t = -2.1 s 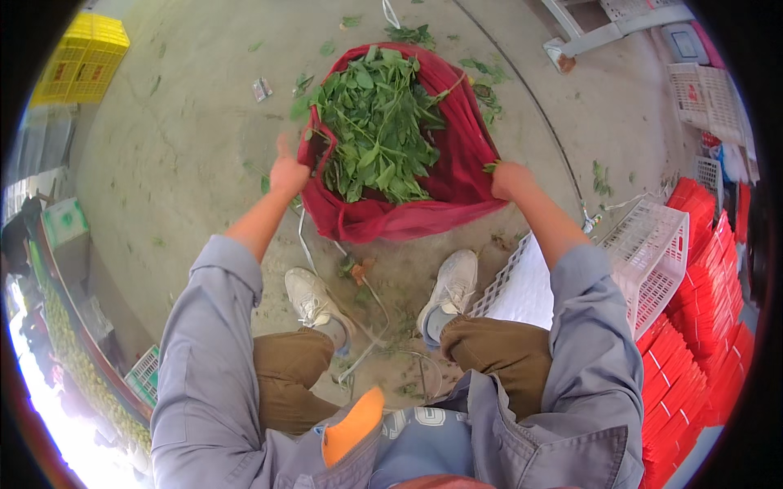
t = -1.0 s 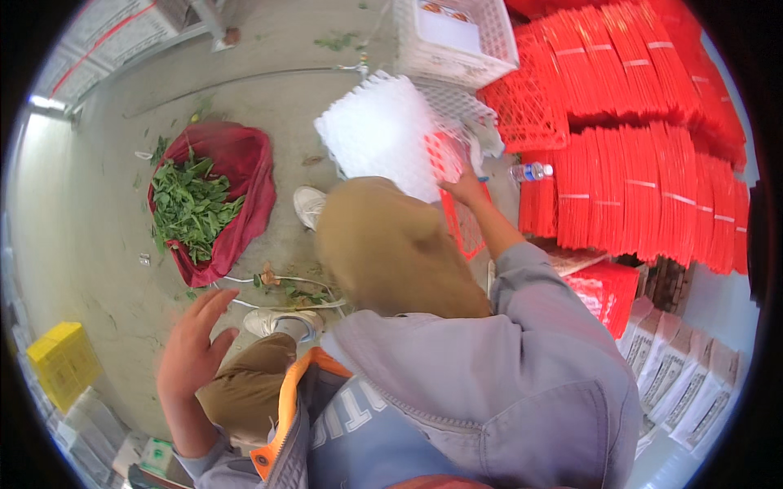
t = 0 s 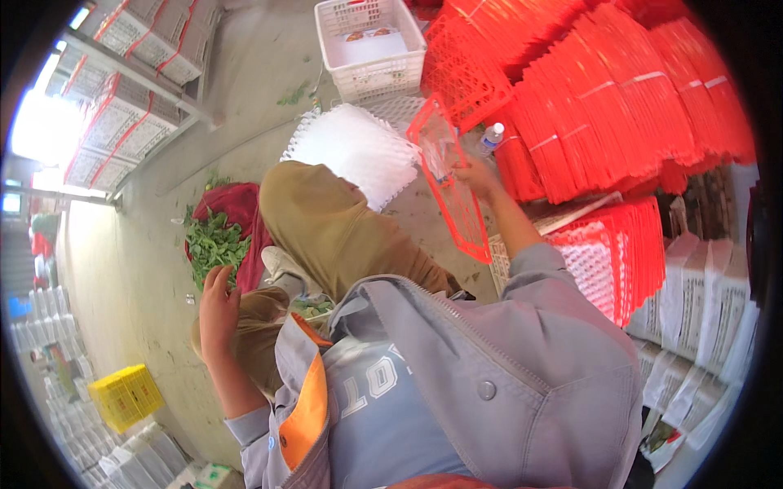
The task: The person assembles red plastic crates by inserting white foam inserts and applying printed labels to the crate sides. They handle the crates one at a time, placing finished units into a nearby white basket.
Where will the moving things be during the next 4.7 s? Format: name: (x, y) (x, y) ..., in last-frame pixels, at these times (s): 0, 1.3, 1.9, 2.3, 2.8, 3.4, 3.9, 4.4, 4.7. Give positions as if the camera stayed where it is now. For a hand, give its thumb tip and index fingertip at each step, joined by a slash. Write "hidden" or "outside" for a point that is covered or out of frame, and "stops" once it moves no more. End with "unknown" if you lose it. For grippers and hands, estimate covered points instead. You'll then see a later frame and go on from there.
red plastic lattice crate lid: (448, 178) (511, 173) stops
white work gloves: hidden (421, 144) (439, 155) (462, 159) stops
stack of white foam nets: (349, 149) (349, 149) (362, 157) (362, 153) (360, 150) (316, 182) (310, 177) (309, 176) (318, 185)
single white foam net sheet: (398, 114) (398, 114) (398, 114) (398, 114) (398, 114) (398, 114) (398, 114) (385, 145) (417, 136)
left hand: (237, 291)/(231, 269) (307, 219)/(289, 200) (336, 187)/(332, 192) (333, 178)/(325, 189) (325, 187)/(335, 195) (283, 214)/(262, 217) (276, 206)/(261, 193) (318, 195)/(280, 196) (325, 209)/(284, 206)
right hand: (453, 173)/(447, 153) (423, 147)/(424, 120) (452, 162)/(459, 143) (440, 176)/(444, 158) (401, 136)/(403, 137) (377, 185)/(364, 170) (364, 170)/(355, 172) (352, 191)/(340, 188) (406, 152)/(399, 148)

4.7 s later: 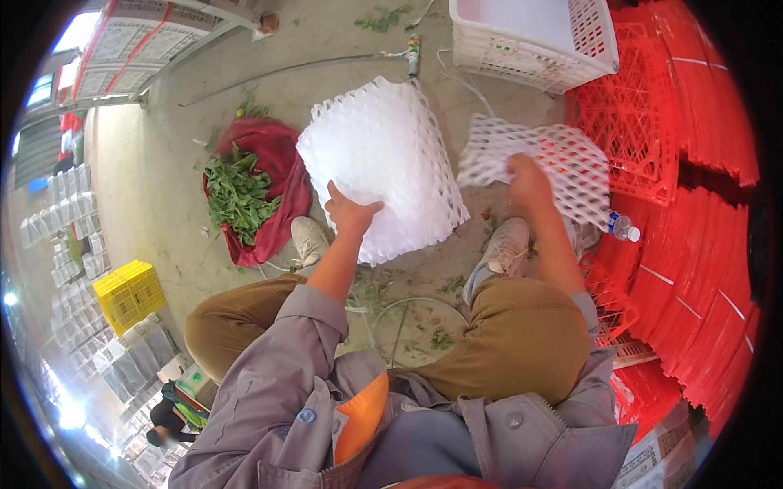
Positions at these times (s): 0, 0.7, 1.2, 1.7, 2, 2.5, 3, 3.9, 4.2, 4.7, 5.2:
red plastic lattice crate lid: (612, 306) (612, 306) (612, 306) (612, 306) (584, 315) (606, 334) (558, 443) (386, 187) (397, 170) (347, 188) (356, 182)
stack of white foam nets: (382, 169) (330, 130) (372, 173) (379, 176) stops
single white foam net sheet: (538, 165) (362, 185) (381, 187) (385, 176) stops
white plastic basket: (532, 39) (532, 39) (532, 39) (532, 39) (532, 39) (532, 39) (532, 39) (532, 39) (532, 39) outside (508, 9)
left hand: (382, 206)/(329, 182) (246, 183)/(296, 156) (341, 216)/(328, 187) (382, 213)/(384, 172) (401, 222)/(402, 175) (343, 262)/(365, 216) (424, 433)/(426, 354) (326, 218)/(307, 185) (359, 259)/(371, 230) (364, 279)/(379, 255) (361, 279)/(377, 254)
right hand: (515, 179)/(509, 168) (406, 228)/(414, 228) (452, 209)/(433, 206) (538, 216)/(536, 199) (563, 320)/(583, 311) (606, 338)/(624, 330) unknown

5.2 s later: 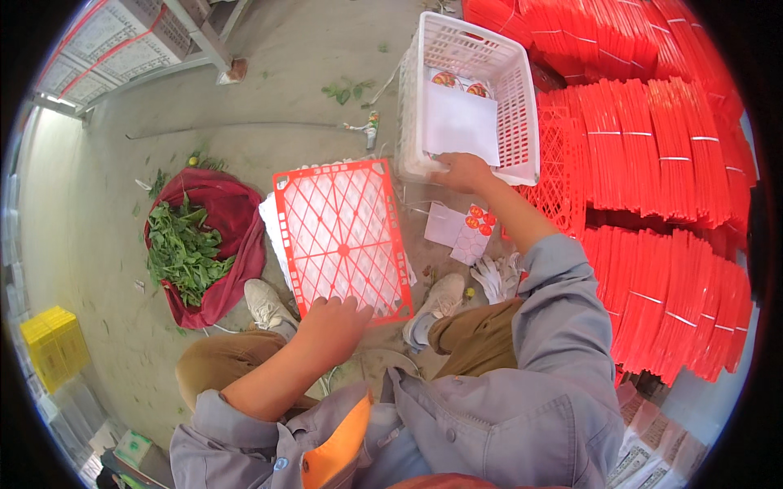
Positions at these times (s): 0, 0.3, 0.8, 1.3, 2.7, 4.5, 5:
white plastic basket: (469, 104) (453, 151) stops
sheet of oval fruit labels: (461, 122) (461, 122) (457, 116) (528, 130) (374, 307) (216, 195) (198, 234)
oval fruit label: hidden hidden hidden hidden hidden (437, 156) (335, 238)
left hand: (351, 334)/(362, 311) (348, 332)/(356, 307) (347, 328)/(352, 306) (358, 259)/(333, 198) (362, 272)/(365, 263) (180, 245)/(187, 212) (153, 238)/(157, 205)
right hand: (436, 175)/(440, 162) (442, 166)/(449, 132) (419, 145)/(427, 133) (594, 148)/(572, 132) (386, 259)/(376, 246) (510, 158)/(507, 160) (368, 255)/(364, 252)

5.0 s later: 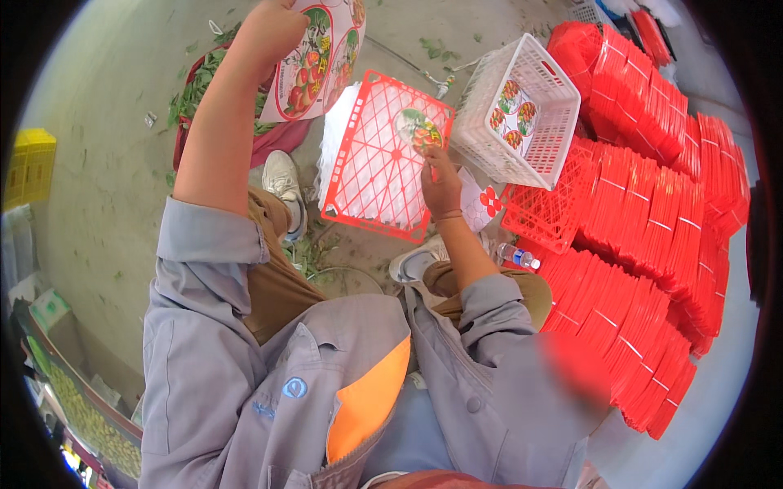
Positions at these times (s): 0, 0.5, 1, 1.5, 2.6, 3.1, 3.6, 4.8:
sheet of oval fruit labels: (312, 59) (313, 72) (312, 76) (388, 77) (414, 104) (414, 104) (414, 104) (421, 109)
oval fruit label: (418, 130) (395, 145) (392, 149) stops
sheet of small red stickers: (483, 208) (483, 208) (483, 208) (483, 208) (479, 209) (486, 208) (488, 208) (379, 31)
left hand: (302, 22)/(320, 7) (321, 31)/(336, 15) (320, 36)/(331, 20) (404, 42)/(420, 29) (365, 126)/(379, 104) (368, 138)/(378, 117) (362, 153)/(367, 131) (366, 49)/(356, 23)
right hand: (427, 161)/(428, 156) (394, 177)/(396, 169) (383, 169)/(393, 148) (432, 131)/(429, 121) (446, 215)/(460, 220) (458, 216)/(470, 222) (461, 220)/(466, 220) (433, 133)/(443, 134)

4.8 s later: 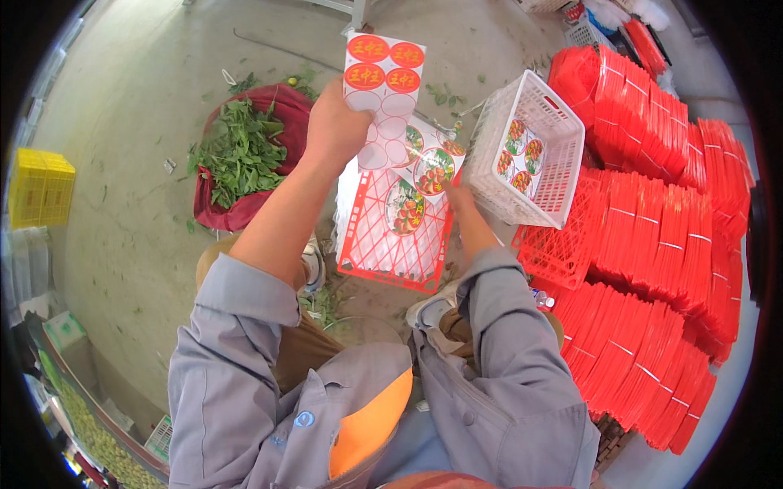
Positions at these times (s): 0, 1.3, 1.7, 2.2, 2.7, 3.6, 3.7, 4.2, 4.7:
sheet of oval fruit labels: (431, 159) (436, 149) (428, 156) (533, 264) (547, 262) (538, 255) stops
sheet of small red stickers: (380, 100) (394, 110) (407, 105) (470, 160) (496, 173) (462, 193) (459, 195) (462, 186) (456, 175)
small red oval sticker: (363, 76) (385, 87) (384, 81) (436, 102) (452, 119) hidden hidden hidden hidden
small red oval sticker: (403, 79) (414, 96) (415, 93) (456, 118) (480, 140) hidden hidden hidden hidden
left hand: (372, 112)/(360, 85) (385, 125)/(372, 75) (382, 117)/(371, 73) (420, 128)/(435, 84) (439, 150)/(451, 95) (434, 195)/(433, 188) (431, 195)/(430, 189) (419, 191)/(431, 170) (409, 177)/(427, 160)
right hand: (444, 182)/(453, 181) (424, 168)/(440, 175) (436, 152)/(442, 154) (561, 290)/(560, 281) (569, 272)/(576, 269) (444, 196)/(450, 184) (442, 196)/(448, 184) (447, 191)/(445, 185) (452, 186)/(444, 181)

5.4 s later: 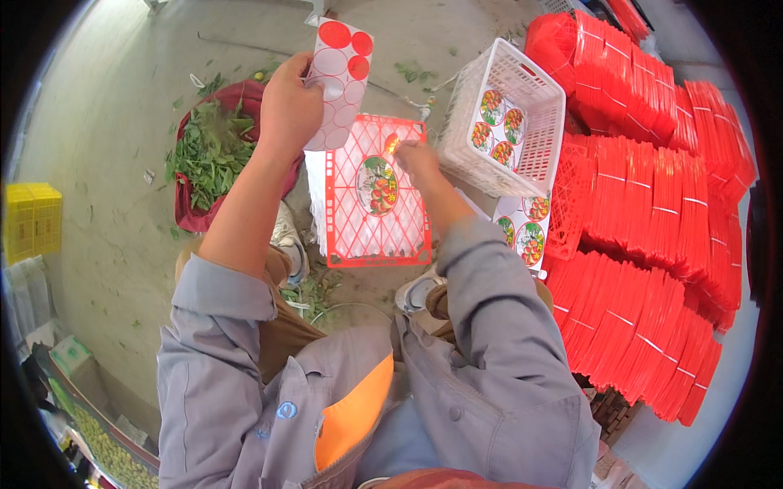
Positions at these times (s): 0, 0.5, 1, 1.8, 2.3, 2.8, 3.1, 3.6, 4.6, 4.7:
sheet of small red stickers: (336, 83) (332, 71) (332, 75) (347, 83) (419, 153) (426, 165) (429, 167) (421, 151) (396, 129) (395, 131)
small red oval sticker: (358, 67) (347, 65) (347, 69) (368, 64) (445, 146) (446, 148) (447, 149) (448, 151) (388, 239) (385, 242)
left hand: (316, 82)/(315, 58) (310, 83)/(312, 58) (308, 86)/(309, 58) (326, 80)/(328, 58) (413, 161)/(418, 146) (432, 165)/(434, 156) (426, 172)/(436, 160) (408, 165)/(417, 144) (380, 110)/(390, 94) (384, 109)/(396, 95)
right hand: (397, 146)/(398, 144) (394, 137)/(396, 133) (388, 135)/(391, 132) (399, 127)/(398, 124) (453, 167)/(470, 139) (447, 169)/(455, 153) (453, 173)/(453, 161) (451, 166)/(442, 161) (393, 244)/(396, 239) (390, 247)/(393, 243)

